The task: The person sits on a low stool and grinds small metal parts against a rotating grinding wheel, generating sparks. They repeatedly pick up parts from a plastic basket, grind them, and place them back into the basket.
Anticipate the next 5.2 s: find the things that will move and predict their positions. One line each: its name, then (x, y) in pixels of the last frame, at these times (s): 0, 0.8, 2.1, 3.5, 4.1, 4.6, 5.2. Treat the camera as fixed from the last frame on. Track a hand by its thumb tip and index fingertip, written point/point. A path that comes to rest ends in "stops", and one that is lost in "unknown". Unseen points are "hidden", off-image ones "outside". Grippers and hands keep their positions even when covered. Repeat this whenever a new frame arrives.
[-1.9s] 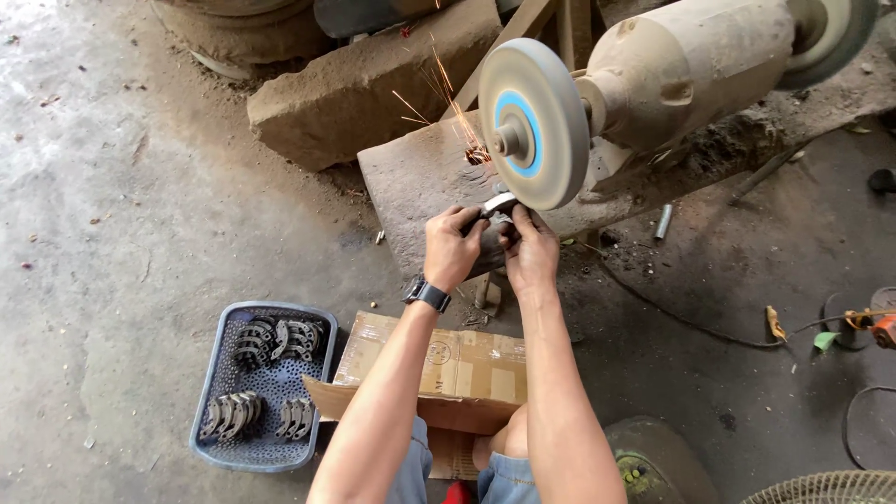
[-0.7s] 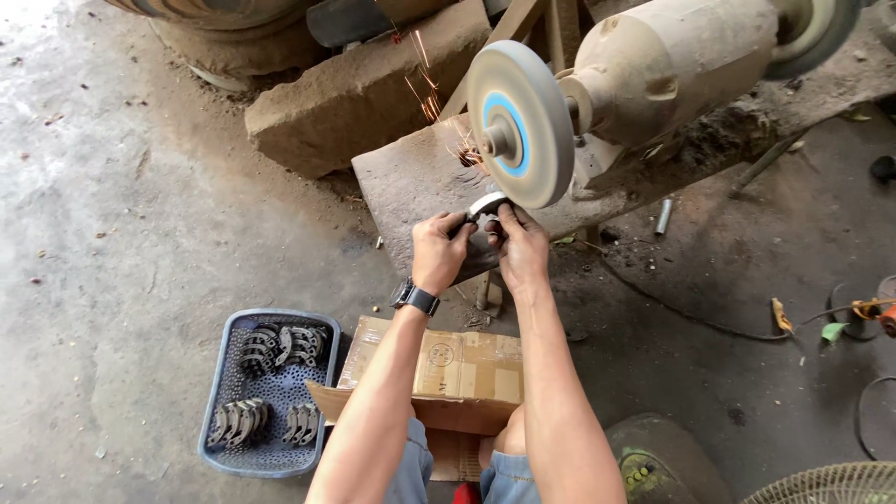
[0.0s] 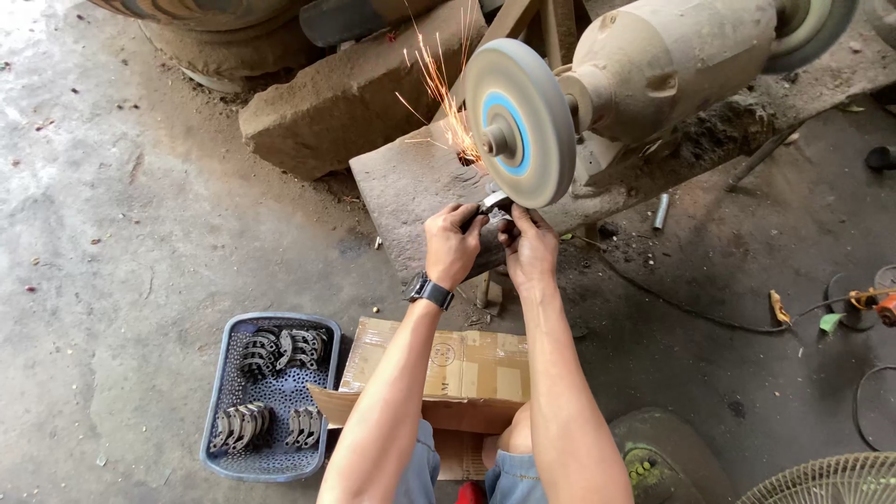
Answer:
curved metal brake shoe: (491, 204) (492, 199) (497, 201) (483, 206) (509, 213) (515, 210) (505, 203)
left hand: (484, 218)/(478, 207) (478, 220)/(474, 209) (483, 223)/(479, 211) (460, 220)/(459, 206) (500, 226)/(495, 216) (507, 228)/(503, 217) (495, 222)/(491, 212)
right hand: (518, 203)/(513, 198) (509, 202)/(504, 197) (516, 206)/(510, 200) (499, 213)/(492, 206) (534, 207)/(532, 198) (541, 208)/(538, 202) (530, 200)/(523, 195)

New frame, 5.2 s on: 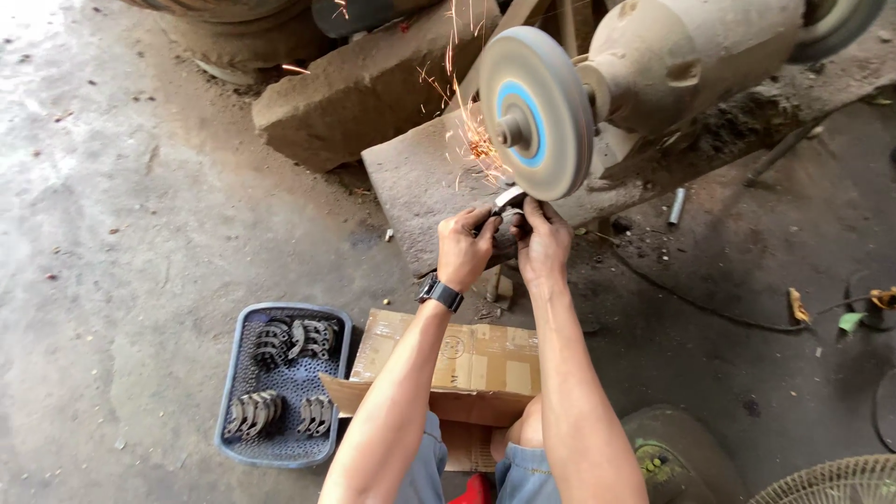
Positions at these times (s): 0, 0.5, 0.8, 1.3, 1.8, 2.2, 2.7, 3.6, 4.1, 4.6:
curved metal brake shoe: (507, 200) (517, 208) (525, 210) (529, 208) (525, 206) (506, 203) (506, 200) (498, 205) (512, 206) (496, 202)
left hand: (497, 219)/(493, 209) (503, 221)/(498, 213) (518, 216)/(513, 207) (520, 216)/(518, 206) (518, 218)/(516, 205) (478, 217)/(480, 203) (491, 211)/(488, 200) (487, 218)/(484, 207) (503, 213)/(500, 203) (476, 221)/(473, 208)
right hand: (531, 197)/(525, 192) (540, 211)/(535, 206) (556, 206)/(549, 198) (557, 204)/(550, 197) (555, 202)/(555, 195) (518, 210)/(510, 204) (528, 205)/(520, 199) (520, 208)/(513, 202) (537, 208)/(530, 200) (509, 207)/(501, 203)

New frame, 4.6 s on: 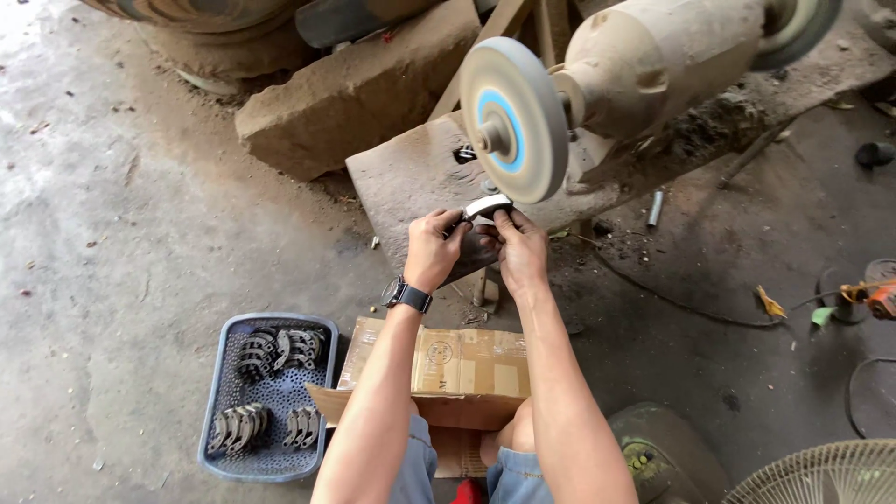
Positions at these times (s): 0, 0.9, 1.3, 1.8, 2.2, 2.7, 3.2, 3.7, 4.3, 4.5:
left hand: (467, 225)/(464, 212) (479, 219)/(475, 208) (447, 218)/(446, 204) (478, 225)/(474, 215) (470, 219)/(467, 209) (458, 217)/(453, 206) (474, 224)/(471, 213) (467, 218)/(463, 207) stops

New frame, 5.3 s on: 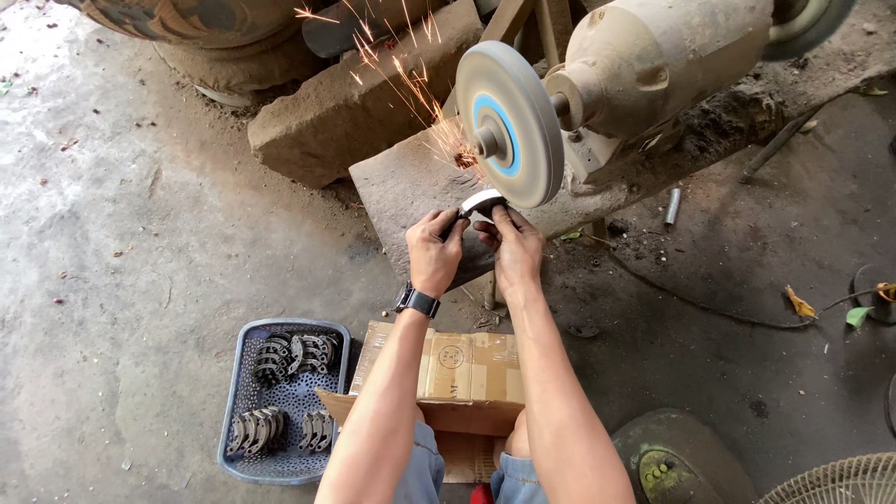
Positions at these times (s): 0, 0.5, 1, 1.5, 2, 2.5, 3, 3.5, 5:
curved metal brake shoe: (480, 202) (471, 202) (482, 203) (482, 205) (478, 203) (497, 216) (509, 214) (480, 215) (498, 208)
left hand: (464, 221)/(460, 209) (451, 219)/(449, 206) (466, 225)/(461, 212) (467, 224)/(461, 213) (456, 224)/(454, 210) (487, 230)/(483, 218) (502, 228)/(498, 217) (458, 232)/(455, 219) (479, 230)/(478, 219)
right hand: (498, 209)/(492, 204) (487, 211)/(480, 206) (499, 211)/(494, 207) (501, 212)/(494, 206) (493, 210)/(485, 206) (523, 212)/(521, 203) (537, 208)/(535, 201) (496, 219)/(489, 213) (513, 210)/(507, 206)

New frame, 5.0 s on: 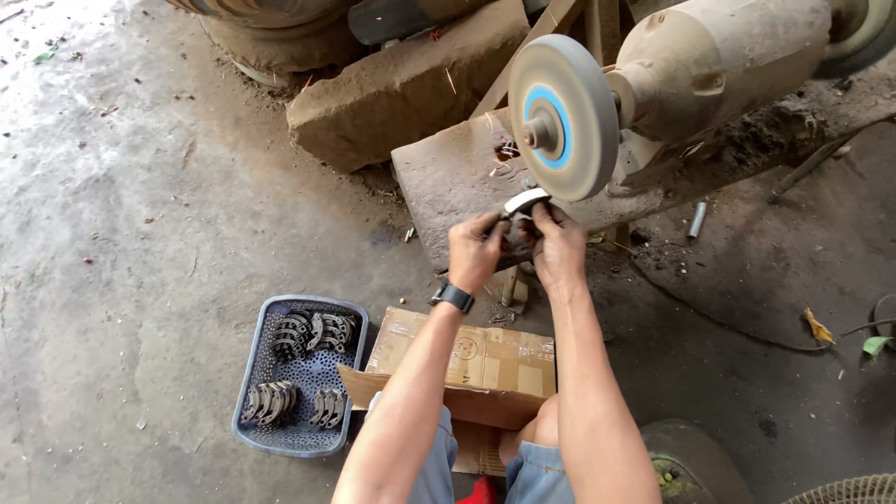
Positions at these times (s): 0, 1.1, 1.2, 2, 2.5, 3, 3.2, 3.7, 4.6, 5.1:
curved metal brake shoe: (524, 202) (533, 205) (531, 203) (533, 203) (519, 202) (464, 235) (434, 274) (364, 318) (323, 300) (329, 311)
left hand: (503, 222)/(502, 211) (519, 213)/(520, 211) (515, 219)/(517, 217) (498, 215)/(511, 197) (494, 214)/(500, 199) (449, 269)/(447, 253) (427, 316)/(431, 301) (379, 359)/(372, 336) (333, 320)/(333, 318) (327, 303)/(327, 295)
right hand: (538, 205)/(532, 201) (554, 207)/(549, 205) (550, 205)/(545, 202) (547, 213)/(541, 205) (534, 210)/(530, 201) (480, 223)/(470, 222) (451, 250)/(439, 250) (392, 299)/(386, 292) (392, 298)/(389, 285) (443, 302)/(439, 290)

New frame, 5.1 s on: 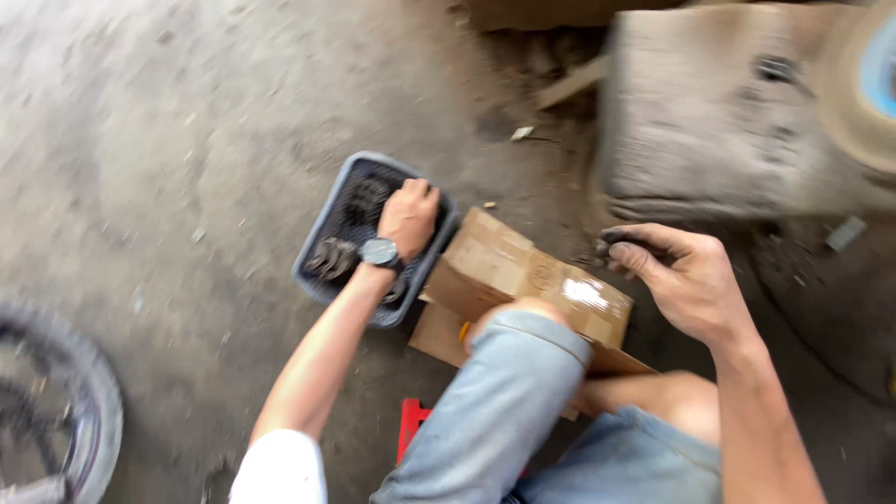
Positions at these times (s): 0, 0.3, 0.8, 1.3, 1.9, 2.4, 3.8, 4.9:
curved metal brake shoe: (413, 216) (418, 226) (429, 247) stops
curved metal brake shoe: (677, 322) (677, 322) (677, 322) (674, 317) outside (825, 236) (828, 208) (819, 198)
left hand: (431, 207)/(432, 197) (615, 245)/(623, 228) (798, 365)/(831, 332) (735, 327)/(755, 294) (807, 277)/(848, 222) (765, 231)/(768, 217) (776, 204)/(777, 190) (762, 206)/(760, 192)
right hand: (619, 251)/(612, 235) (810, 313)/(795, 307) (681, 342)/(695, 337) (648, 316)/(653, 318) (878, 290)/(850, 276) (784, 228)/(782, 218) (802, 215)/(791, 201) (799, 201)/(791, 195)

